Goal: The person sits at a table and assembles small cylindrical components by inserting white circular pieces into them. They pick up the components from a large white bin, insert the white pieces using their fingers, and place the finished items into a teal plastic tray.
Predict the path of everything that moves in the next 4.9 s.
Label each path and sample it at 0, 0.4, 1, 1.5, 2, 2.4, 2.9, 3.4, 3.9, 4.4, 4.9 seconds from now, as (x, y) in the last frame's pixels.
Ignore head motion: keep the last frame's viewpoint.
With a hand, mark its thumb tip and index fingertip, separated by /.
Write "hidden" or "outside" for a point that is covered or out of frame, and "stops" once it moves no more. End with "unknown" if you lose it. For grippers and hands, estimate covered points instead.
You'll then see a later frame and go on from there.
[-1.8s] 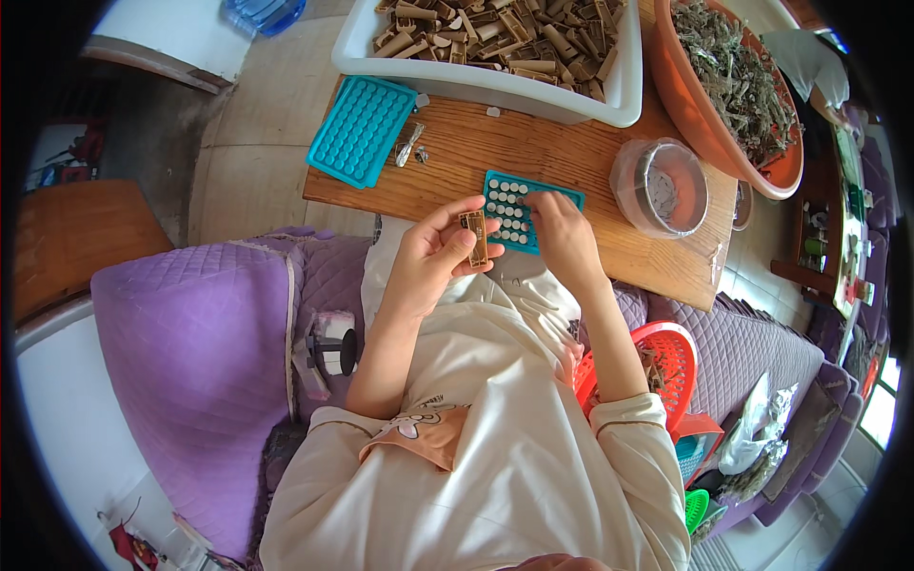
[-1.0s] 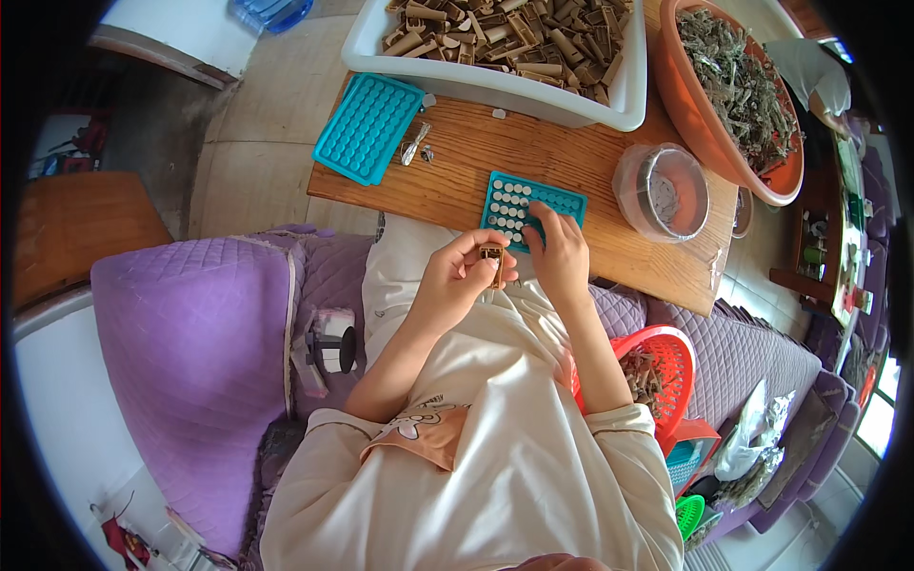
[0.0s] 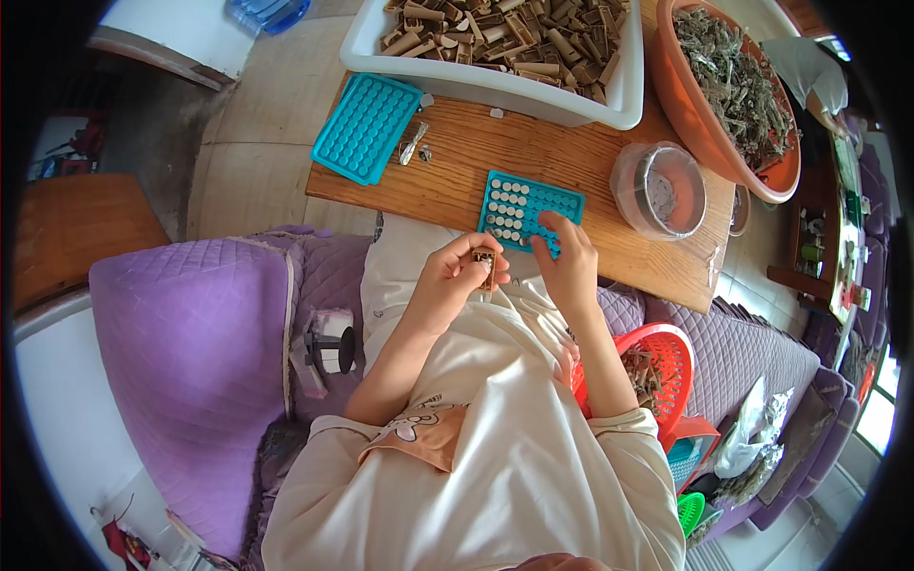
brown plastic half shell: (483, 268) (489, 267) (517, 273) (526, 290) (536, 301) (520, 296) (497, 263) (479, 242) (483, 271) (493, 275) (512, 258)
brown plastic half shell cover: hidden hidden hidden hidden hidden hidden (578, 43) (640, 123) (519, 270) (497, 286) (513, 264)
left hand: (485, 262)/(499, 250) (492, 266)/(504, 247) (515, 281)/(527, 255) (525, 300)/(535, 276) (537, 309)/(551, 294) (520, 299)/(538, 283) (494, 260)/(507, 235) (464, 238)/(473, 208) (481, 291)/(478, 237) (513, 308)/(505, 254) (518, 275)/(530, 246)
right hand: (538, 240)/(545, 219) (533, 241)/(534, 222) (530, 276)/(540, 272) (538, 296)/(540, 278) (553, 263)/(534, 218) (545, 38)/(541, 24) (585, 33)/(580, 22) (652, 142)/(653, 139) (523, 293)/(527, 268) (492, 297)/(504, 277) (529, 280)/(532, 264)

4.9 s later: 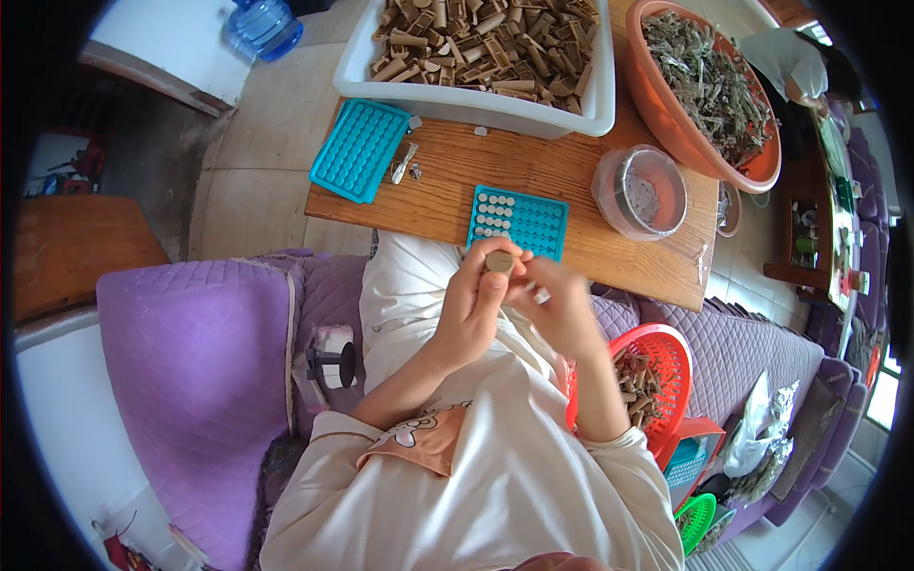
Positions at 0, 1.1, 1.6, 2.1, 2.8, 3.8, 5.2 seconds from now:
brown plastic half shell: (498, 261) (512, 280) (507, 282) (502, 284) (506, 285) (502, 280) (512, 291)
brown plastic half shell cover: (500, 267) (513, 286) (507, 288) (502, 290) (506, 291) (503, 284) (514, 294)
right hand: (518, 285)/(521, 270) (638, 188)/(635, 188) (642, 187)/(635, 180) (643, 187)/(638, 176) (655, 204)/(656, 190) (535, 268)/(541, 259) (532, 283)/(535, 276)

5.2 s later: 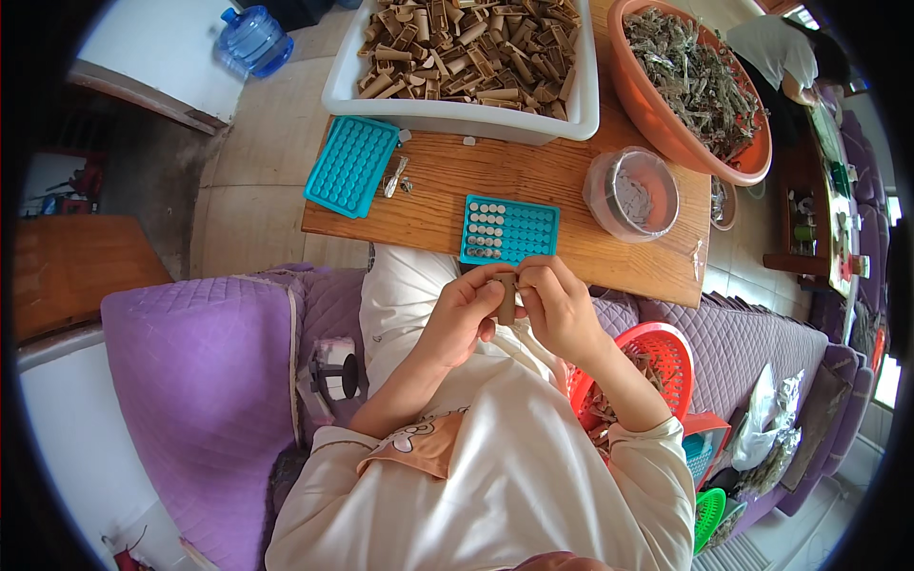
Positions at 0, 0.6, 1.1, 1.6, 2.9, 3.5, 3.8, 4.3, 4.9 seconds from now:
brown plastic half shell: (504, 297) (526, 309) hidden hidden hidden hidden hidden hidden hidden
brown plastic half shell cover: (506, 300) (527, 312) hidden hidden hidden hidden hidden hidden hidden
left hand: (498, 281)/(514, 271) (526, 291)/(543, 282) (555, 265)/(554, 244) (285, 187)/(289, 189) (273, 224)/(296, 229) (261, 119)/(260, 117) (475, 49)/(483, 48) (559, 59)/(556, 37) (555, 83)/(564, 63)
right hand: (523, 288)/(525, 282) (549, 298)/(547, 285) (691, 370)/(684, 365) (679, 358)/(680, 349) (712, 247)/(700, 262) (719, 253)/(721, 262) (714, 62)/(715, 67) (662, 44)/(668, 53) (759, 81)/(753, 63)

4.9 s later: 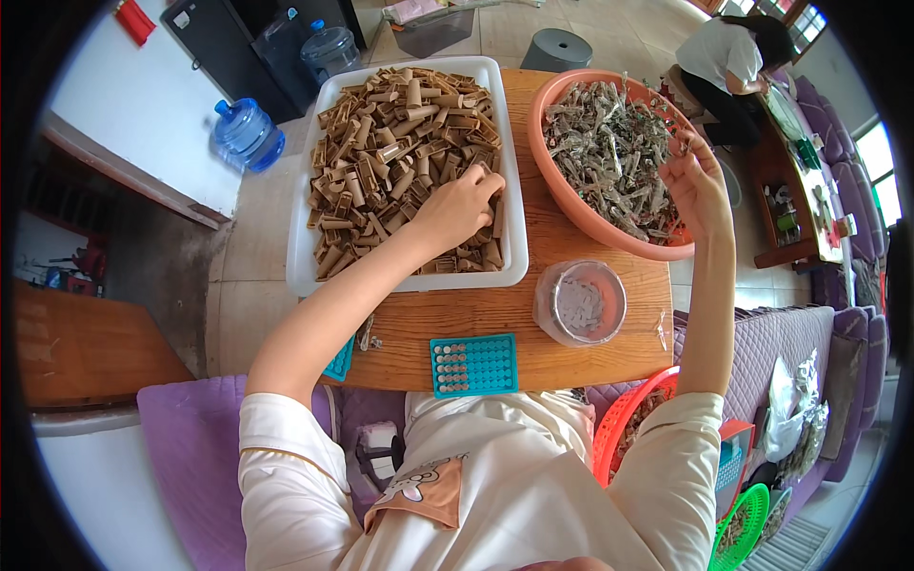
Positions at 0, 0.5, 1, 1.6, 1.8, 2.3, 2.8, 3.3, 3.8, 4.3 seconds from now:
small circuit module with wire bundle: (683, 148) (638, 222) (609, 250) (561, 299) (550, 300) (518, 303) (525, 304) (526, 300) (489, 297) (521, 293)
left hand: (489, 217)/(494, 194) (497, 189)/(485, 177) (440, 197)/(440, 194) (393, 238)/(396, 217) (392, 240)/(394, 220) (379, 242)/(384, 224) (393, 235)/(394, 218) (417, 244)/(420, 225) (422, 218)/(425, 198) (387, 210)/(390, 203)
right hand: (688, 156)/(681, 133) (645, 221)/(645, 205) (609, 257)/(613, 249) (562, 304)/(568, 297) (550, 308)/(555, 302) (517, 310)/(520, 304) (526, 312)/(529, 306) (521, 306)/(528, 302) (483, 300)/(496, 297) (513, 300)/(524, 299)

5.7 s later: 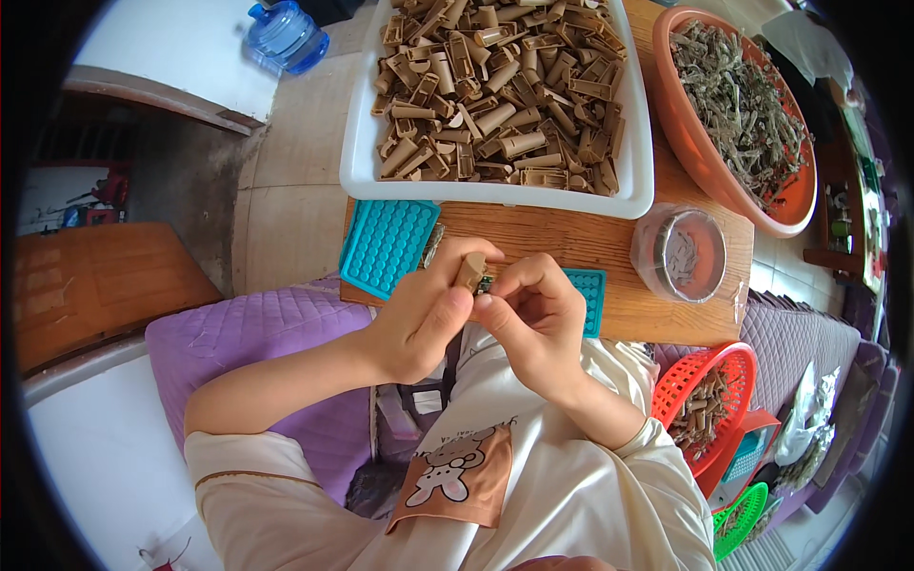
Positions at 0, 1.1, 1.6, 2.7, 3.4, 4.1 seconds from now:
brown plastic half shell: (470, 271) (492, 275) (481, 253) (443, 231) (464, 256) (445, 257)
small circuit module with wire bundle: (484, 285) (504, 289) (478, 261) (437, 226) (460, 258) (444, 248)
left hand: (475, 296)/(488, 254) (494, 317)/(503, 250) (485, 279)/(492, 231) (420, 217)/(449, 197) (463, 264)/(479, 239) (438, 242)/(455, 229)
right hand: (480, 298)/(498, 294) (509, 298)/(518, 294) (488, 306)/(491, 276) (472, 286)/(496, 246) (473, 266)/(490, 227) outside

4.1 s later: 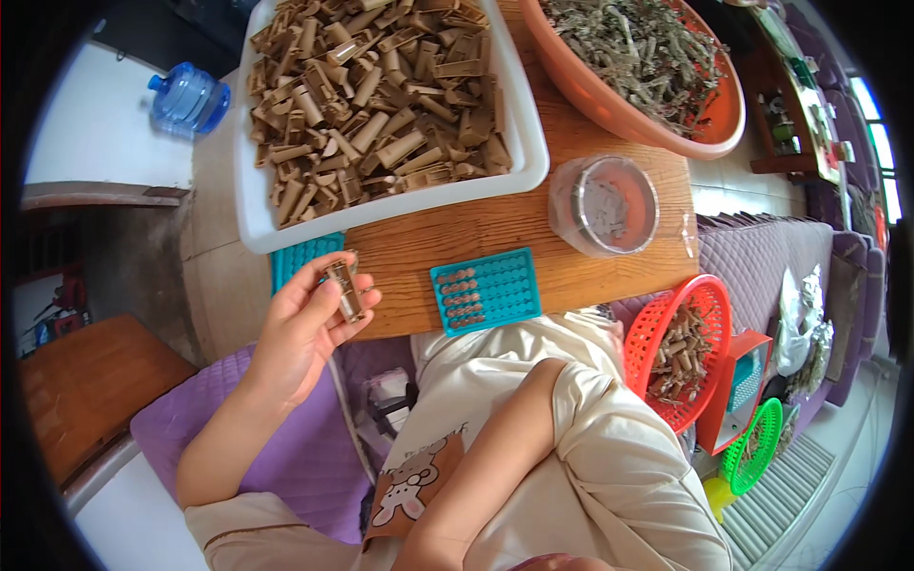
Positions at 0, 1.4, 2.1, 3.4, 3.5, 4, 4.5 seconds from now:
brown plastic half shell: (344, 290) (357, 302) (388, 331) (394, 330) (395, 329) (399, 338) (383, 329)
small circuit module with wire bundle: (340, 281) (353, 294) (384, 314) (389, 326) (390, 324) (392, 327) (377, 327)
teal tray of button batteries: (486, 291) (486, 291) (469, 268) (452, 261) stops
silver button battery: hidden hidden hidden hidden hidden (417, 327) (388, 332)
left hand: (330, 279)/(348, 259) (344, 286)/(364, 270) (387, 323)/(398, 296) (399, 341)/(406, 303) (398, 340)/(403, 300) (400, 338)/(411, 306) (385, 340)/(403, 314)
right hand: outside (448, 515)/(425, 520) (508, 297)/(481, 235) (442, 338)/(411, 321) (442, 341)/(411, 324) (428, 334)/(414, 316) (465, 275)/(461, 254)

